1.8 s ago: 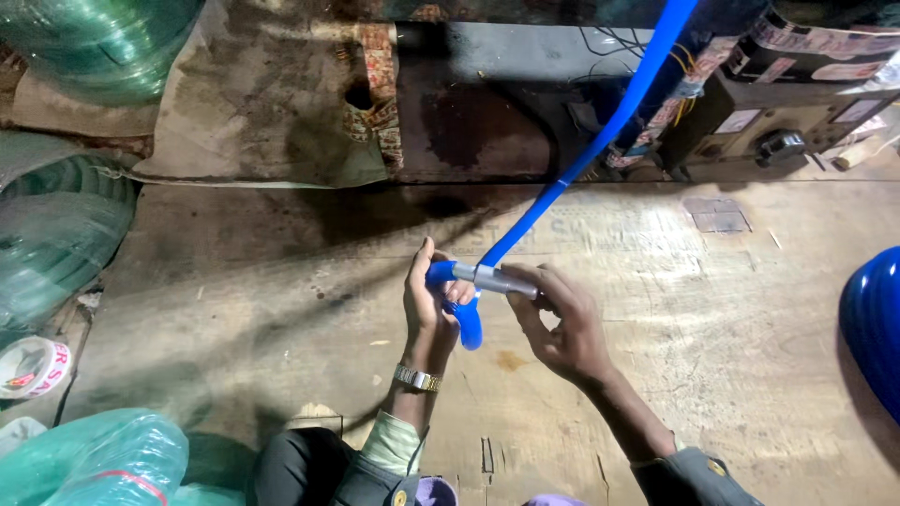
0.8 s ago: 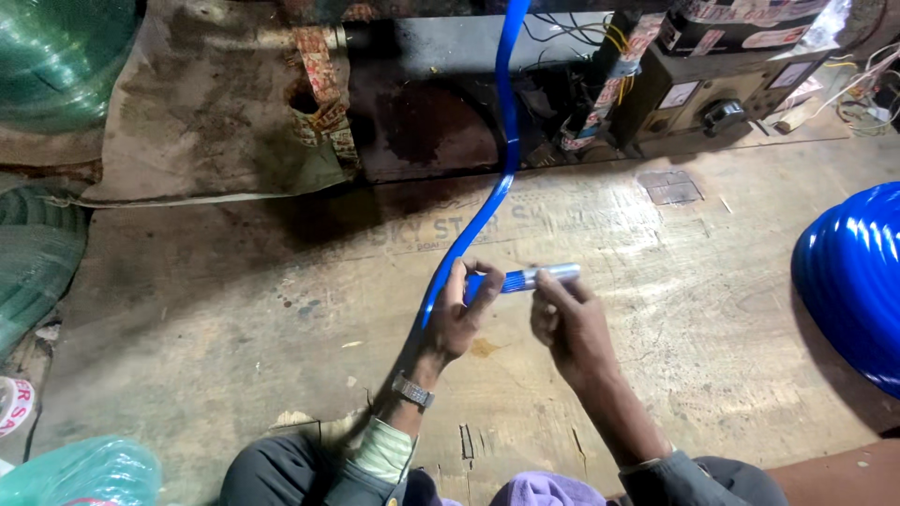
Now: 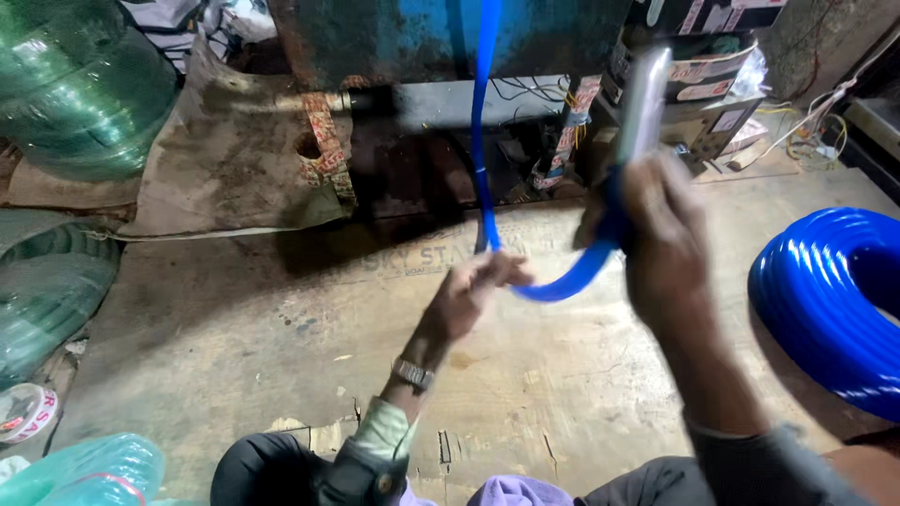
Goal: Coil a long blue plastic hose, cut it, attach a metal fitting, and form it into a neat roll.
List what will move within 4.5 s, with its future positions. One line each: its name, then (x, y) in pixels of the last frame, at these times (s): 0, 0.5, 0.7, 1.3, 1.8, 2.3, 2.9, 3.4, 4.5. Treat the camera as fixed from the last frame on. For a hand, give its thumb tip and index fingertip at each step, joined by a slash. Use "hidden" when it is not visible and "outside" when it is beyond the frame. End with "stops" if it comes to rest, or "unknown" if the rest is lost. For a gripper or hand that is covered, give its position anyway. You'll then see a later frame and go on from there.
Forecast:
long blue plastic hose: (513, 285) (530, 343) (515, 333) (444, 267) (456, 269) (516, 298) (451, 273) (428, 283) (414, 298)
silver metal fitting: (644, 101) (771, 3) outside (541, 300) (531, 312) (555, 307) (514, 308) stops
left hand: (506, 261)/(527, 267) (454, 232)/(414, 206) (463, 265)/(475, 245) (457, 350)/(459, 348) (458, 362)/(461, 370) (499, 394)/(503, 370) (433, 328)/(435, 314) (437, 343)/(442, 318) (419, 343)/(426, 343)

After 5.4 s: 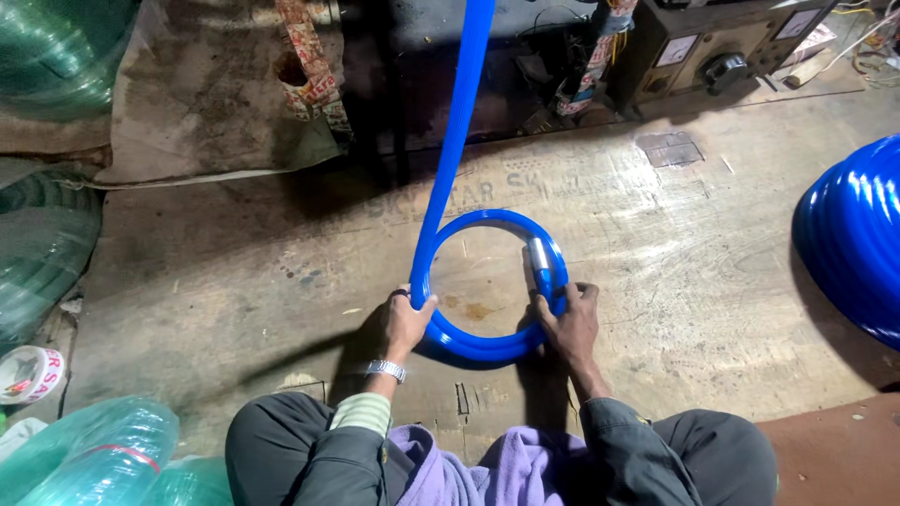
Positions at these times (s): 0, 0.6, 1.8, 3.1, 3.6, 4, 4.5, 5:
long blue plastic hose: (426, 247) (424, 248) (422, 252) (424, 247) (423, 245) (429, 237) (424, 235) (432, 223)
left hand: (435, 297)/(414, 289) (435, 290)/(412, 294) (427, 291)/(402, 283) (417, 282)/(403, 267) (418, 283)/(411, 261) (418, 284)/(415, 260) stops
right hand: (538, 300)/(557, 295) (540, 296)/(557, 294) (541, 293)/(555, 292) (541, 293)/(559, 286) (549, 263)/(559, 254) (495, 88)/(518, 57) (476, 2)/outside (581, 102)/(600, 85)

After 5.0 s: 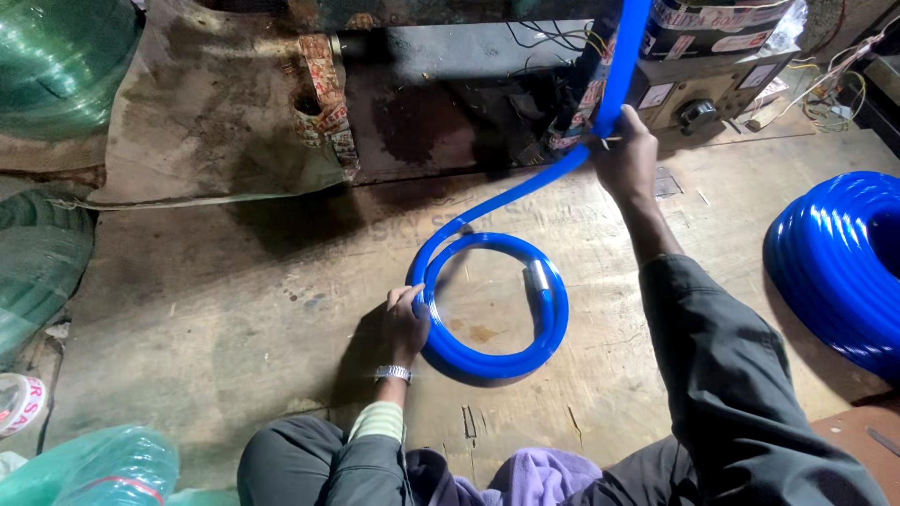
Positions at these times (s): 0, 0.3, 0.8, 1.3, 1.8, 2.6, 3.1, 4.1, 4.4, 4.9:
long blue plastic hose: (442, 243) (452, 241) (461, 237) (467, 236) (470, 235) (466, 238) (469, 239) (590, 261) (560, 250) (538, 253)
left hand: (424, 301)/(423, 285) (422, 304)/(423, 283) (423, 303)/(424, 282) (424, 305)/(425, 285) (424, 307)/(424, 285) (427, 319)/(419, 295) (429, 312)/(423, 293) (645, 192)/(615, 155) (612, 233)/(590, 209) (591, 279)/(579, 260)
right hand: (584, 135)/(601, 120) (612, 152)/(625, 138) (597, 193)/(613, 178) (586, 218)/(607, 203) (590, 233)/(610, 216) (586, 256)/(603, 242) (579, 280)/(590, 254) (582, 312)/(592, 292) (582, 317)/(586, 291) (588, 329)/(587, 297)

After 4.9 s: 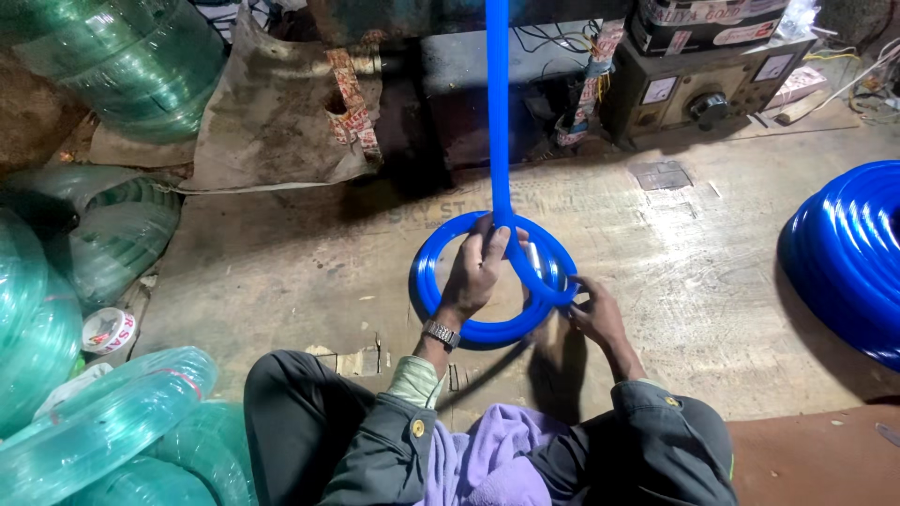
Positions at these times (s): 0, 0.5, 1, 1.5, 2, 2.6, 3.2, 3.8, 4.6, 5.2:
long blue plastic hose: (502, 222) (499, 233) (489, 231) (476, 229) (474, 229) (454, 232) (428, 238) (422, 235) (428, 227) (434, 225)
left hand: (509, 224)/(514, 216) (501, 262)/(513, 245) (483, 282)/(499, 266) (470, 291)/(484, 276) (467, 296)/(484, 289) (467, 261)/(475, 264) (416, 250)/(422, 249) (403, 250)/(414, 250) (403, 237)/(420, 247) (415, 233)/(425, 253)
right hand: (566, 304)/(567, 274) (561, 326)/(559, 292) (557, 339)/(548, 301) (556, 343)/(546, 301) (550, 345)/(539, 309) (548, 351)/(538, 312) (548, 344)/(538, 309) (547, 344)/(539, 311) (540, 309)/(554, 302) (538, 309)/(564, 289)

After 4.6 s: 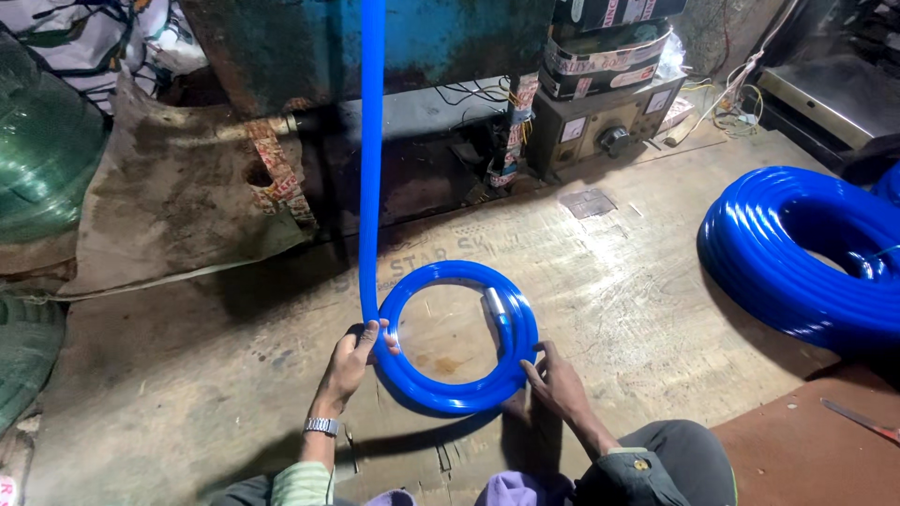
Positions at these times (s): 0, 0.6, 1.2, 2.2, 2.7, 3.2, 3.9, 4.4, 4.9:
long blue plastic hose: (391, 299) (395, 295) (390, 301) (387, 316) stops
left hand: (371, 320)/(389, 325) (381, 311)/(393, 328) (386, 313)/(398, 325) (380, 341)/(350, 339) (383, 354)/(354, 337) (385, 355)/(356, 334) (381, 360)/(361, 330) (378, 359)/(374, 336) (377, 358)/(375, 337)
right hand: (520, 362)/(531, 350) (517, 361)/(536, 334) (524, 367)/(535, 335) (497, 422)/(491, 396) (497, 421)/(489, 400) (497, 422)/(490, 405) (490, 423)/(489, 404) (484, 428)/(475, 416) (478, 404)/(467, 391)

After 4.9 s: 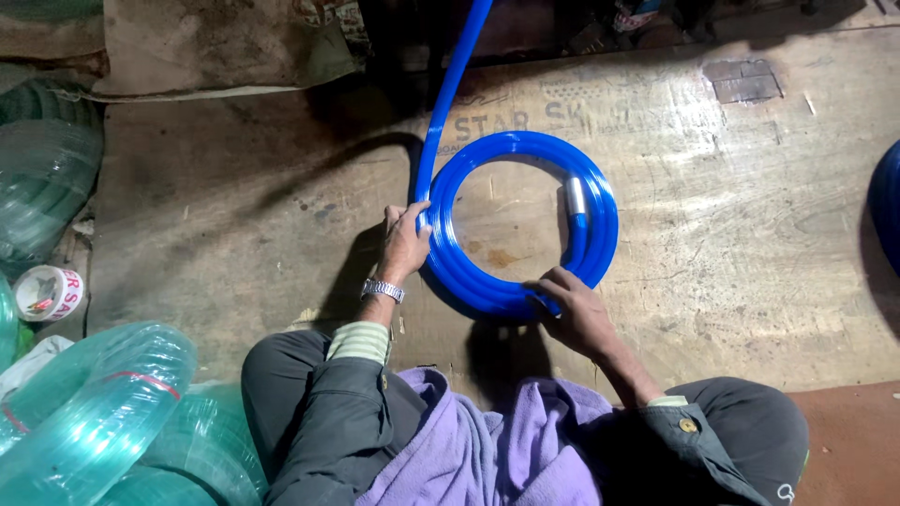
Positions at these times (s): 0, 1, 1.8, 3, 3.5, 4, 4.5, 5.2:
long blue plastic hose: (442, 183) (436, 177) (472, 144) (493, 134) (499, 134) stops
right hand: (534, 306)/(525, 290) outside (695, 24)/(722, 1) (656, 100)/(674, 81) (635, 124)/(649, 104) (655, 133)/(668, 117) (656, 153)/(667, 138) (640, 177)/(656, 164)

